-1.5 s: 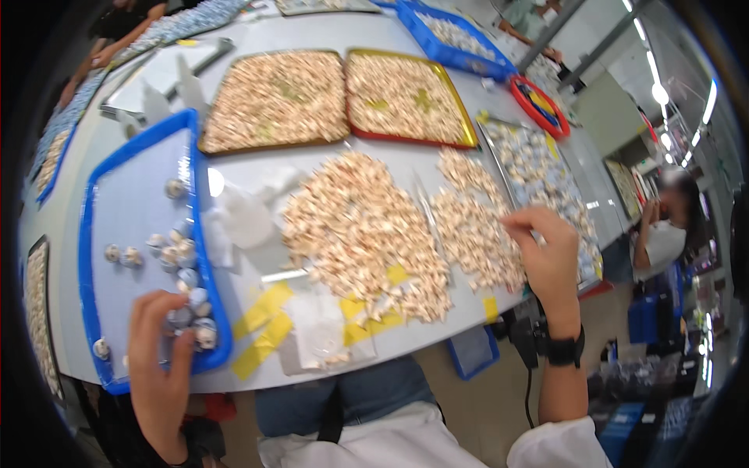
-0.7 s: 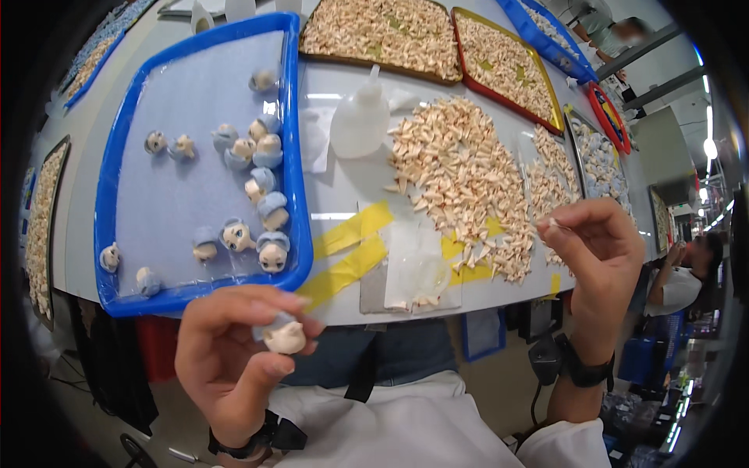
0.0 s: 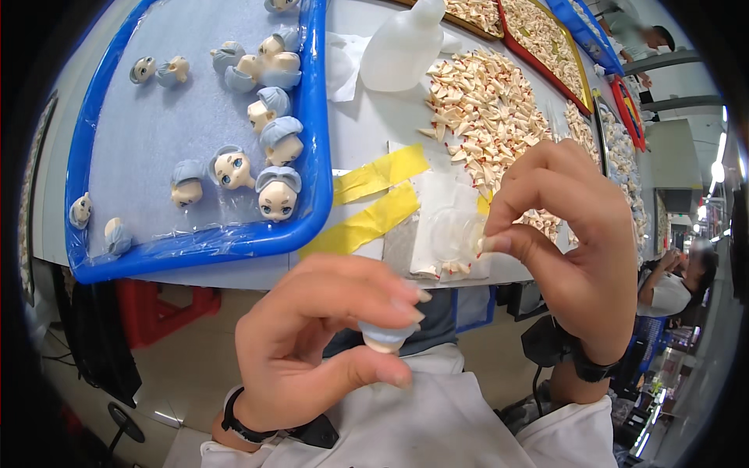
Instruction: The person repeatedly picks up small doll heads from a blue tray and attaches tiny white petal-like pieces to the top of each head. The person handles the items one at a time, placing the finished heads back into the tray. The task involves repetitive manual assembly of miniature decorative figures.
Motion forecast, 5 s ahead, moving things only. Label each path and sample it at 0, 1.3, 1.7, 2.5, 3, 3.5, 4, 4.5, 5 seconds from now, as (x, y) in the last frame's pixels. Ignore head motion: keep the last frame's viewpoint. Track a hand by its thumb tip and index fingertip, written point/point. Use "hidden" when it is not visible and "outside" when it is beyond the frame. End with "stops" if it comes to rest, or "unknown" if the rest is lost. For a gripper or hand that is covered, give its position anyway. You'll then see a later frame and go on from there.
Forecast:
blue-haired doll head: (386, 333) (421, 339) (410, 313) (366, 318) (366, 329) (403, 329) (428, 341) (440, 346) (634, 226)
pointed cream ear piece: (481, 246) (447, 334) (421, 332) (371, 332) (375, 338) (380, 343) (396, 343) (409, 355) hidden
pointed cream ear piece: hidden hidden hidden (560, 183) (556, 221) (491, 236) (484, 345) (468, 350) hidden
left hand: (423, 380)/(394, 302) (432, 342)/(432, 309) (425, 341)/(413, 295) (387, 344)/(361, 286) (408, 375)/(361, 312) (425, 388)/(397, 325) (457, 404)/(399, 292) (454, 384)/(425, 308) (255, 213)/(241, 133)
right hand: (508, 232)/(516, 218) (484, 299)/(513, 287) (547, 202)/(554, 196) (574, 193)/(573, 178) (556, 234)/(574, 217) (517, 247)/(519, 236) (472, 370)/(514, 335) (460, 384)/(501, 332) (633, 232)/(637, 217)

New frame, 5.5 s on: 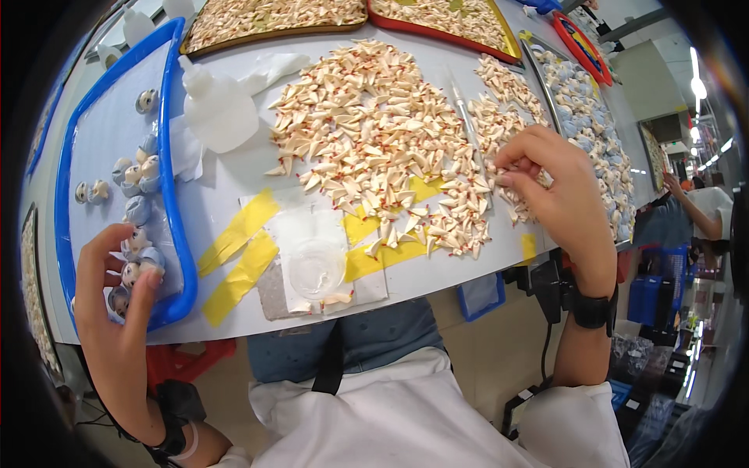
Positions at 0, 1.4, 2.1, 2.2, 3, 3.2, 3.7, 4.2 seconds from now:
blue-haired doll head: (137, 245) (196, 382) (244, 375) (246, 372) (264, 362) (268, 367) (277, 366) (301, 391)
blue-haired doll head: (131, 275) (118, 312) stops
blue-haired doll head: (151, 261) (129, 298) stops
pointed cream ear piece: hidden hidden (478, 209) (473, 212) (437, 218) (381, 237) (338, 256) (298, 401)
left hand: (144, 277)/(128, 234) (220, 412)/(190, 377) (266, 413)/(238, 355) (268, 410)/(242, 354) (294, 399)/(259, 350) (291, 397)/(258, 351) (304, 398)/(265, 346) (323, 419)/(281, 372)
right hand: (516, 184)/(513, 165) (536, 198)/(535, 187) (484, 205)/(492, 191) (476, 210)/(485, 193) (436, 226)/(453, 194) (384, 243)/(394, 213) (364, 246)/(353, 235) (318, 374)/(299, 396)

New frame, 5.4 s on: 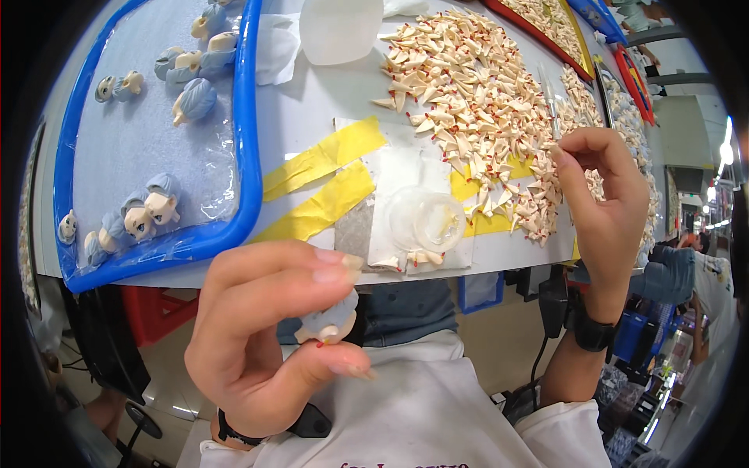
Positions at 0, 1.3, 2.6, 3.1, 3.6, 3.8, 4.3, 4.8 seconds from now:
blue-haired doll head: (329, 317) (353, 333) (647, 215) hidden hidden hidden hidden hidden
blue-haired doll head: (114, 232) (114, 232) hidden (175, 172) (157, 157) (144, 235) (334, 298) (343, 305)
pointed cream ear piece: (556, 147) (460, 220) hidden hidden hidden hidden hidden hidden
left hand: (381, 383)/(314, 287) (391, 409)/(349, 286) (100, 210)/(91, 163) (154, 204)/(157, 158) (159, 175)/(151, 145) (192, 260)/(137, 205) (353, 330)/(352, 246) (355, 344)/(358, 270)
right hand: (567, 157)/(570, 149) (496, 221)/(503, 211) (646, 218)/(652, 201) (592, 193)/(596, 181) (622, 189)/(629, 181) (623, 199)/(624, 187) (595, 181)/(594, 171) (627, 182)/(628, 177)

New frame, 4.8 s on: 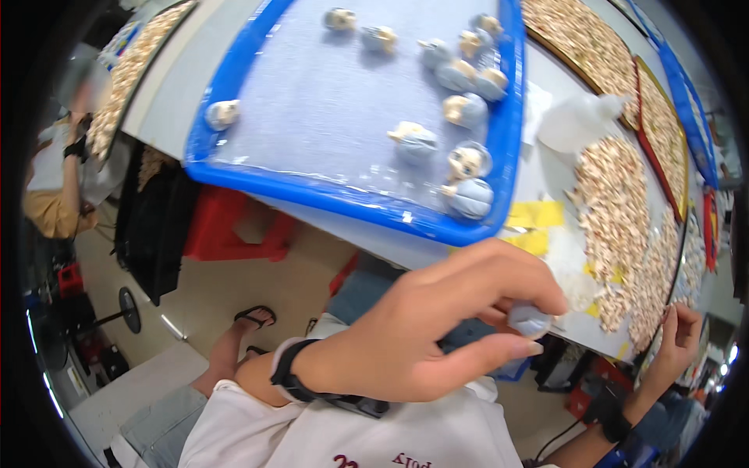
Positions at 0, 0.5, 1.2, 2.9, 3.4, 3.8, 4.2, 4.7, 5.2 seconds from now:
blue-haired doll head: (529, 319) (512, 309) (494, 336) (532, 363) (495, 321) (516, 347) (512, 351) (502, 358) (505, 358)
pointed cream ear piece: hidden hidden (645, 287) (546, 377) (495, 335) (513, 353) (505, 351) hidden hidden
pointed cream ear piece: hidden hidden hidden hidden hidden (621, 274) (646, 268) (652, 293) (584, 294)
left hand: (514, 350)/(554, 301) (518, 347)/(516, 282) (499, 365)/(512, 325) (516, 388)/(539, 341) (502, 357)/(512, 300) (512, 375)/(540, 329) (507, 377)/(534, 333) (507, 386)/(526, 347) (507, 397)/(520, 347)
right hand: (673, 313)/(675, 309) (670, 368)/(666, 362) (651, 293)/(656, 280) (553, 365)/(572, 365) (637, 288)/(649, 271) (633, 279)/(635, 271) (655, 275)/(650, 263) (649, 296)/(661, 288) (596, 306)/(606, 300)

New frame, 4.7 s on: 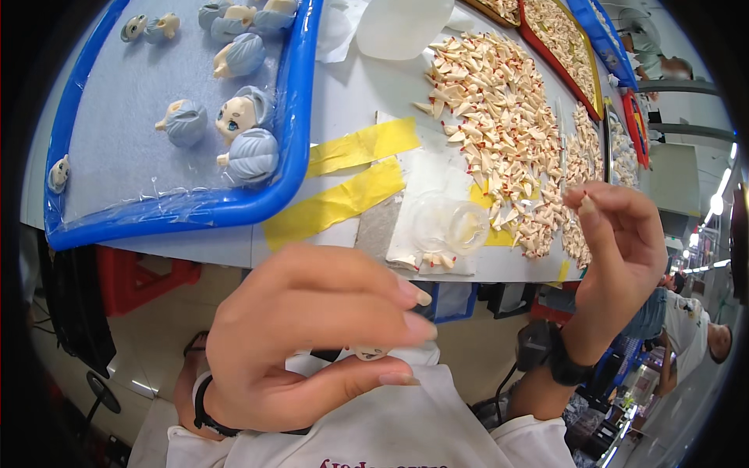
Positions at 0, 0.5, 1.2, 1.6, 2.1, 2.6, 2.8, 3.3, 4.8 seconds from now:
blue-haired doll head: (369, 351) (375, 348) (396, 341) (406, 352) (408, 356) (622, 241) (629, 245) hidden hidden
blue-haired doll head: (241, 113) (241, 113) (241, 113) (241, 113) (241, 113) (241, 113) (241, 113) (213, 146) (355, 319)
pointed cream ear piece: hidden hidden (360, 338) (372, 354) hidden hidden hidden hidden hidden
pointed cream ear piece: (584, 202) (479, 228) (471, 339) (435, 354) (436, 354) hidden hidden hidden hidden
left hand: (399, 377)/(391, 333) (402, 393)/(388, 330) (433, 413)/(377, 284) (419, 415)/(382, 311) (426, 377)/(401, 322) (300, 285)/(247, 208) (181, 150)/(203, 81) (203, 181)/(212, 126) (368, 343)/(336, 256)
right hand: (581, 207)/(595, 194) (503, 238)/(513, 229) (471, 350)/(494, 331) (431, 353)/(454, 346) (421, 404)/(474, 296) (611, 248)/(615, 228) (628, 254)/(636, 238) (585, 211)/(586, 204) (512, 233)/(516, 217)

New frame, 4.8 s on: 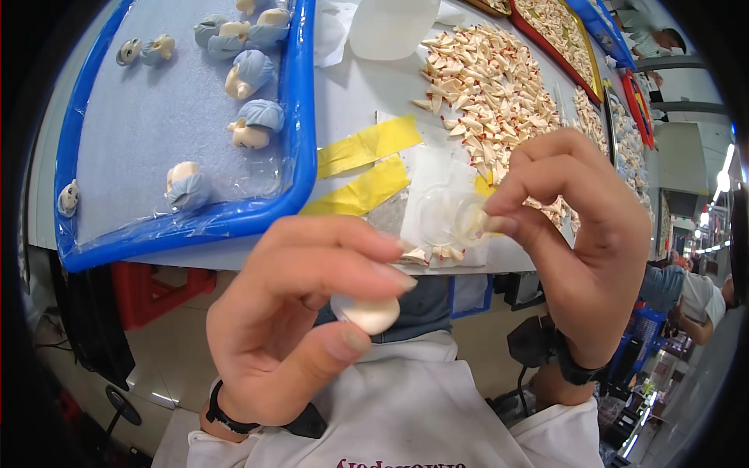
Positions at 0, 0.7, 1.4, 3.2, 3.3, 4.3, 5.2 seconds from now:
blue-haired doll head: (366, 309) (375, 311) (377, 358) (367, 285) (370, 286) (349, 306) (343, 311)
pointed cream ear piece: (483, 223) (479, 225) (566, 252) (384, 292) (384, 295) (367, 308) (328, 307)
pointed cream ear piece: hidden hidden hidden hidden hidden (566, 213) (483, 218)
left hand: (379, 331)/(346, 252) (414, 353)/(367, 257) (415, 398)/(384, 301) (400, 366)/(335, 246) (397, 370)/(331, 245) (378, 392)/(308, 251) (393, 349)/(357, 290)
right hand: (518, 221)/(520, 205) (522, 219)/(521, 206) (567, 252)/(581, 235) (545, 211)/(546, 192) (537, 210)/(536, 192) (566, 224)/(588, 206) (523, 224)/(524, 215)

